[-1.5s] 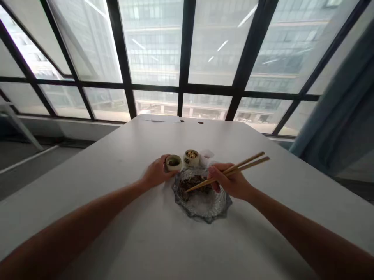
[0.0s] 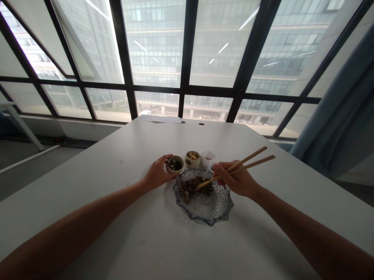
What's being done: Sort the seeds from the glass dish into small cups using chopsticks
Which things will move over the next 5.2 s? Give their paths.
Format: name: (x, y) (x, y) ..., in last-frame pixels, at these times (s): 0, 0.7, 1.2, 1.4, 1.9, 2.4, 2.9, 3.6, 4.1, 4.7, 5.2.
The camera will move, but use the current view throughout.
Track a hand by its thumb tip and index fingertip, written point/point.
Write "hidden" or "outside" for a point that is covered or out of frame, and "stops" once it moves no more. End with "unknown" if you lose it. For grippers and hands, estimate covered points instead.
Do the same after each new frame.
pair of wooden chopsticks: (233, 170) (231, 175) (230, 164) (233, 162) (232, 179) (228, 173) (231, 172) (228, 173) (229, 159) (270, 153) (268, 150)
right hand: (213, 166)/(215, 180) (208, 172)/(215, 187) (221, 153)/(218, 168) (226, 150)/(220, 164) (210, 173)/(204, 173) (208, 167)/(210, 180) (215, 162)/(214, 178) (211, 167)/(214, 181) (232, 141)/(226, 157) (258, 137)/(246, 152) (260, 134)/(249, 155)

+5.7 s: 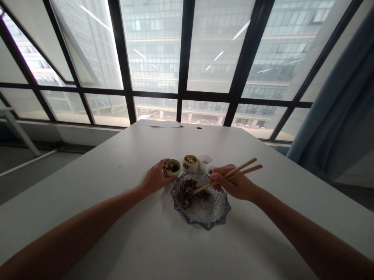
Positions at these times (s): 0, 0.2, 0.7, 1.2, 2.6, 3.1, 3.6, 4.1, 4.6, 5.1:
pair of wooden chopsticks: (227, 177) (235, 170) (229, 173) (228, 172) (227, 170) (226, 172) (228, 171) (249, 157) (241, 160) (234, 171)
right hand: (212, 175)/(217, 189) (221, 162)/(219, 178) (211, 171)/(219, 184) (214, 166)/(217, 180) (213, 162)/(214, 177) (208, 167)/(213, 180) (212, 165)/(215, 178) (236, 145)/(231, 156) (225, 151)/(226, 161) (218, 163)/(224, 182)

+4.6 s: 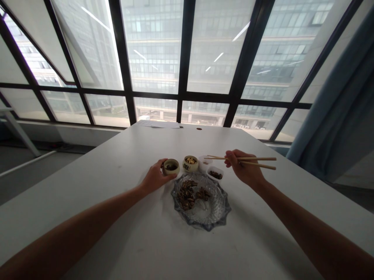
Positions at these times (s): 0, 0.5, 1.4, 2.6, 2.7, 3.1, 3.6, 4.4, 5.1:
pair of wooden chopsticks: (241, 160) (234, 171) (228, 180) (229, 162) (232, 160) (250, 155) (225, 177) (226, 174) (231, 163)
right hand: (225, 151)/(226, 161) (218, 163)/(224, 182) (208, 176)/(216, 187) (226, 150)/(220, 162) (229, 149)/(223, 161) (233, 148)/(236, 162) (211, 170)/(216, 186) (212, 167)/(213, 181) (227, 147)/(224, 163)

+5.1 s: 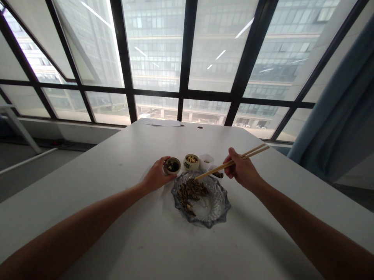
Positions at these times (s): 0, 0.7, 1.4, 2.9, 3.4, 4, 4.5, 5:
pair of wooden chopsticks: (233, 163) (258, 154) (233, 167) (238, 158) (262, 150) (245, 162) (232, 172) (228, 179)
right hand: (229, 146)/(225, 162) (244, 143)/(237, 162) (217, 162)/(219, 176) (234, 142)/(230, 159) (247, 137)/(242, 155) (230, 153)/(232, 172) (216, 164)/(214, 177) (211, 172)/(211, 185)

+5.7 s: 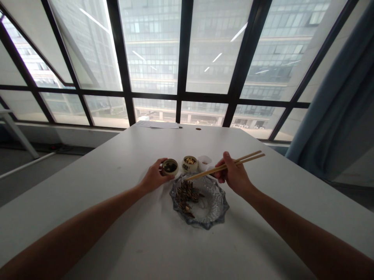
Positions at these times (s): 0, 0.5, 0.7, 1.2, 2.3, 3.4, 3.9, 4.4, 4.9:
pair of wooden chopsticks: (226, 166) (229, 169) (215, 179) (221, 179) (222, 177) (222, 183) (225, 166) (207, 165) (204, 162)
right hand: (225, 151)/(217, 167) (223, 158)/(212, 167) (199, 174)/(197, 180) (203, 173)/(208, 188) (204, 173)/(210, 185) (201, 179)/(212, 191) (218, 154)/(214, 167) (193, 161)/(195, 170) (190, 154)/(191, 167)

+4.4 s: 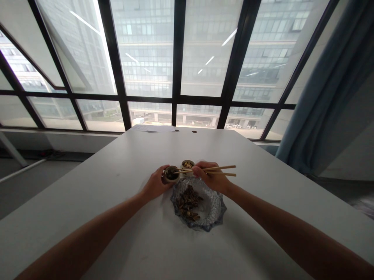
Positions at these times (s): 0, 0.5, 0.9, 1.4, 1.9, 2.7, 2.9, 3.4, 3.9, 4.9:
pair of wooden chopsticks: (205, 170) (203, 169) (193, 171) (222, 179) (233, 186) (236, 197) (239, 202) (235, 214) (238, 201) (235, 209)
right hand: (193, 167)/(194, 175) (190, 161)/(191, 173) (180, 164)/(184, 175) (210, 168)/(208, 180) (219, 181)/(218, 189) (224, 188)/(221, 199) (227, 189)/(221, 201) (218, 204)/(219, 215) (232, 190)/(224, 197) (222, 201)/(218, 206)

